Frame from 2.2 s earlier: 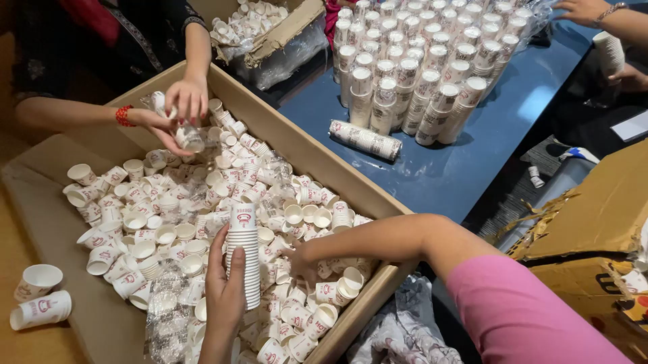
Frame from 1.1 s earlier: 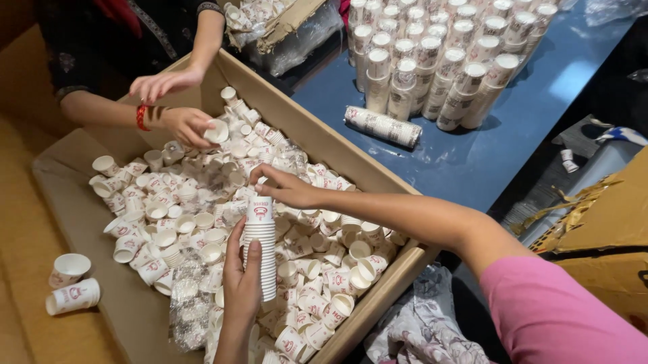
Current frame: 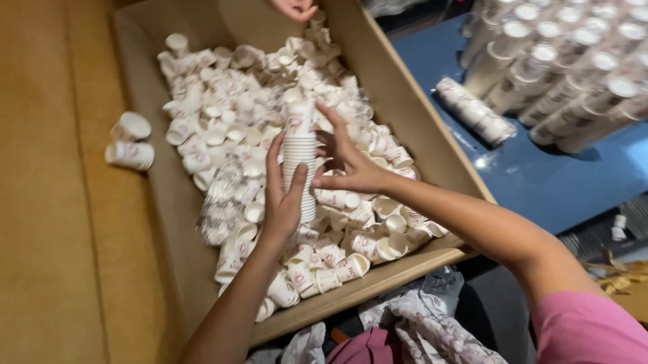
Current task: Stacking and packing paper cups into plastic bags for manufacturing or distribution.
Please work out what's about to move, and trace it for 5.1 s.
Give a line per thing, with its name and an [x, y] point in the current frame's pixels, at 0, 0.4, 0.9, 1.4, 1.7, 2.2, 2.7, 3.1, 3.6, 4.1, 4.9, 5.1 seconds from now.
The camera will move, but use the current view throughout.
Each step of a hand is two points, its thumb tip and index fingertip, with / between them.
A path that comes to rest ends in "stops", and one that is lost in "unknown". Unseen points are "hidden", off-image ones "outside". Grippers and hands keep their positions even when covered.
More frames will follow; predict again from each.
tall stack of paper cups: [300, 162] [314, 139] [536, 132] [525, 161] [523, 166] [531, 158] [531, 158] [531, 158] [531, 158] [530, 166] [528, 178] [537, 195]
clear printed plastic sleeve: [223, 200] [223, 200] [236, 170] [246, 188] [247, 176] [370, 169] [435, 181] [501, 182] [521, 234] [518, 189] [516, 168] [523, 187]
left hand: [302, 164]/[282, 135] [311, 173]/[281, 137] [253, 191]/[209, 164] [246, 193]/[199, 177] [235, 196]/[217, 171] [389, 172]/[361, 141] [486, 170]/[465, 137] [506, 195]/[549, 205] [586, 201]/[615, 183] [618, 158]/[605, 164] [494, 179]/[489, 182] [495, 207]/[493, 205]
right hand: [313, 185]/[313, 109] [319, 191]/[304, 152] [493, 168]/[520, 136] [485, 191]/[522, 169] [484, 196]/[539, 167] [522, 215]/[555, 210] [502, 218]/[520, 221] [617, 214]/[597, 202] [636, 202]/[647, 190] outside [543, 190]/[547, 181] [556, 212]/[562, 205]

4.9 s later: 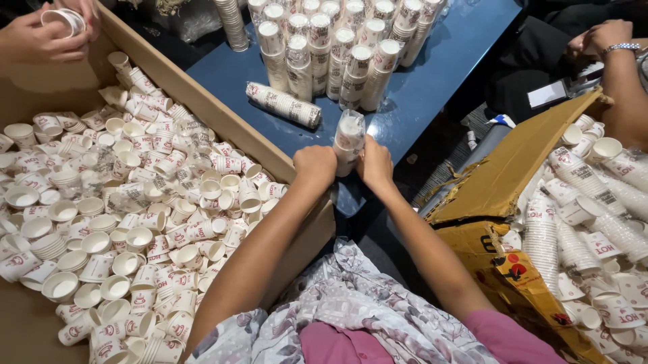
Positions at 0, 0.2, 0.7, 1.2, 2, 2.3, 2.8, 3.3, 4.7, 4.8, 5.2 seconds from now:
tall stack of paper cups: [348, 145] [361, 155] [398, 200] [396, 242] [380, 215] [370, 229] [373, 234] [373, 223] [371, 220] [369, 206] [365, 158]
clear printed plastic sleeve: [349, 138] [362, 150] [402, 201] [396, 242] [381, 212] [369, 228] [372, 234] [371, 223] [370, 220] [369, 206] [364, 158]
left hand: [324, 157]/[324, 159] [335, 178]/[336, 177] [356, 184]/[352, 182] [387, 175]/[383, 175] [384, 161]/[385, 158] [388, 163]/[387, 183] [391, 172]/[383, 196] [355, 159]/[366, 165] [359, 153]/[366, 174] [342, 146]/[355, 165] [320, 141]/[334, 148]
right hand: [361, 150]/[361, 141] [376, 164]/[378, 156] [386, 179]/[380, 181] [404, 183]/[394, 180] [430, 148]/[414, 154] [408, 156]/[405, 162] [425, 139]/[417, 155] [377, 156]/[382, 154] [374, 152]/[379, 142] [366, 161]/[374, 147] [336, 168]/[353, 143]

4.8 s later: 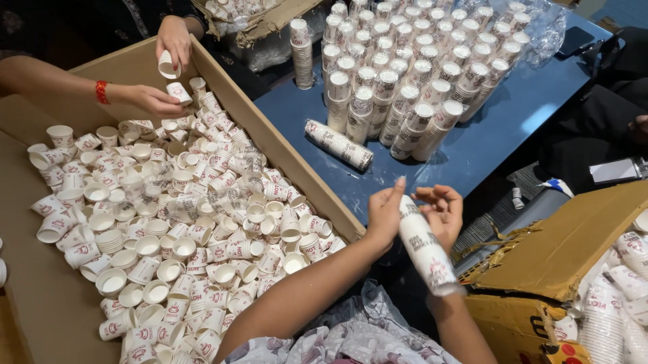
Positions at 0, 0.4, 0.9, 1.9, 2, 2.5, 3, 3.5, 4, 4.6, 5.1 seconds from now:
tall stack of paper cups: [425, 246] [428, 197] [430, 142] [410, 142] stops
clear printed plastic sleeve: [425, 246] [428, 197] [430, 142] [410, 142] stops
left hand: [403, 181]/[413, 201] [379, 171]/[391, 180] [380, 178]/[375, 182] [193, 248]/[195, 245] [197, 247]/[200, 244] [209, 244]/[212, 240] [191, 240]/[200, 234] [204, 236]/[195, 238] [203, 235]/[198, 224] [209, 236]/[208, 229] [210, 236]/[207, 225]
right hand: [427, 199]/[436, 187] [394, 201]/[414, 179] [408, 164]/[431, 156] [247, 210]/[237, 202] [245, 218]/[235, 211] [250, 239]/[234, 221] [212, 247]/[195, 230] [214, 239]/[184, 209] [202, 228]/[179, 214] [282, 222]/[275, 221] [237, 218]/[246, 213]

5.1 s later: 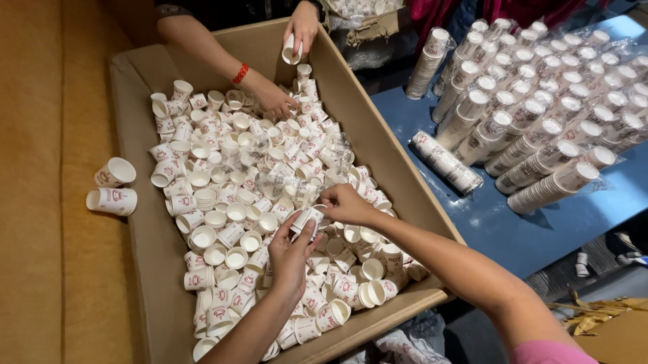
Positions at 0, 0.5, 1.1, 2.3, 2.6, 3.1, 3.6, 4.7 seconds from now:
stack of white paper cups: [307, 222] [301, 212] [309, 218] [318, 216] [316, 213] [307, 213] [333, 226] [335, 233]
short stack of paper cups: hidden hidden hidden [338, 181] [332, 179] [310, 197] hidden hidden
left hand: [310, 224]/[304, 212] [304, 219]/[294, 208] [313, 220]/[306, 212] [320, 220]/[311, 211] [319, 217]/[309, 208] [312, 212]/[304, 202] [343, 230]/[335, 215] [326, 219]/[343, 225]
right hand: [323, 213]/[333, 210] [321, 204]/[325, 197] [316, 255]/[313, 249] [346, 156]/[337, 164] [347, 156]/[338, 164] [319, 200]/[318, 191] [346, 160]/[330, 172] [324, 236]/[323, 231]

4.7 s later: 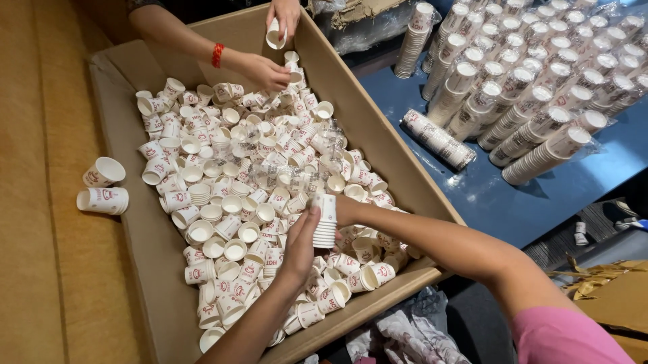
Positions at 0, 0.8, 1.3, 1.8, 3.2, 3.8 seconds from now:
stack of white paper cups: [324, 220] [317, 217] [308, 209] [320, 218] stops
small bunch of paper cups: hidden hidden [333, 159] [336, 169] [340, 164] [321, 182]
left hand: [314, 208]/[332, 212] [304, 207]/[325, 211] [298, 200]/[313, 202] [322, 211]/[323, 200] [325, 209]/[318, 206] [324, 208]/[320, 207]
right hand: [316, 225]/[315, 220] [329, 218]/[319, 205] [329, 169]/[326, 147] [345, 160]/[323, 168] [345, 151]/[325, 171] [327, 173]/[316, 176]

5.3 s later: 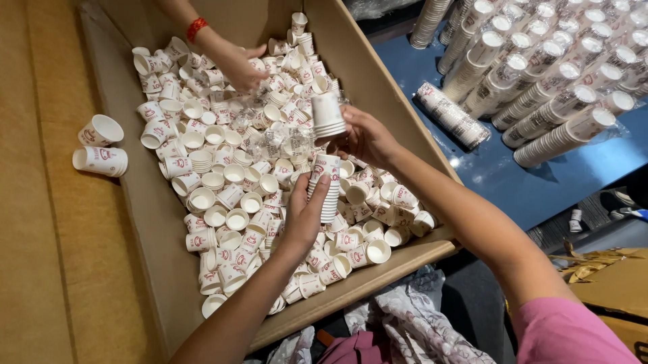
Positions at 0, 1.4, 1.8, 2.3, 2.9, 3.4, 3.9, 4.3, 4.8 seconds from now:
stack of white paper cups: [324, 188] [327, 188] [326, 187] [313, 187] [328, 198] [320, 202] [328, 202] [331, 200] [332, 198]
short stack of paper cups: [327, 115] [353, 132] [360, 138] [347, 156] [329, 163] hidden hidden hidden hidden
left hand: [325, 178]/[328, 177] [328, 179]/[332, 175] [330, 178]/[327, 171] [316, 173]/[317, 167] [326, 183]/[329, 184] [312, 181]/[313, 176] [328, 189]/[312, 182] [331, 186]/[313, 181] [335, 182]/[326, 174]
right hand: [345, 114]/[328, 112] [352, 128]/[335, 128] [371, 115]/[343, 132] [361, 165]/[326, 150] [327, 156]/[308, 143] [341, 147]/[313, 140] [348, 212]/[339, 200] [353, 200]/[344, 196] [335, 152]/[343, 149]

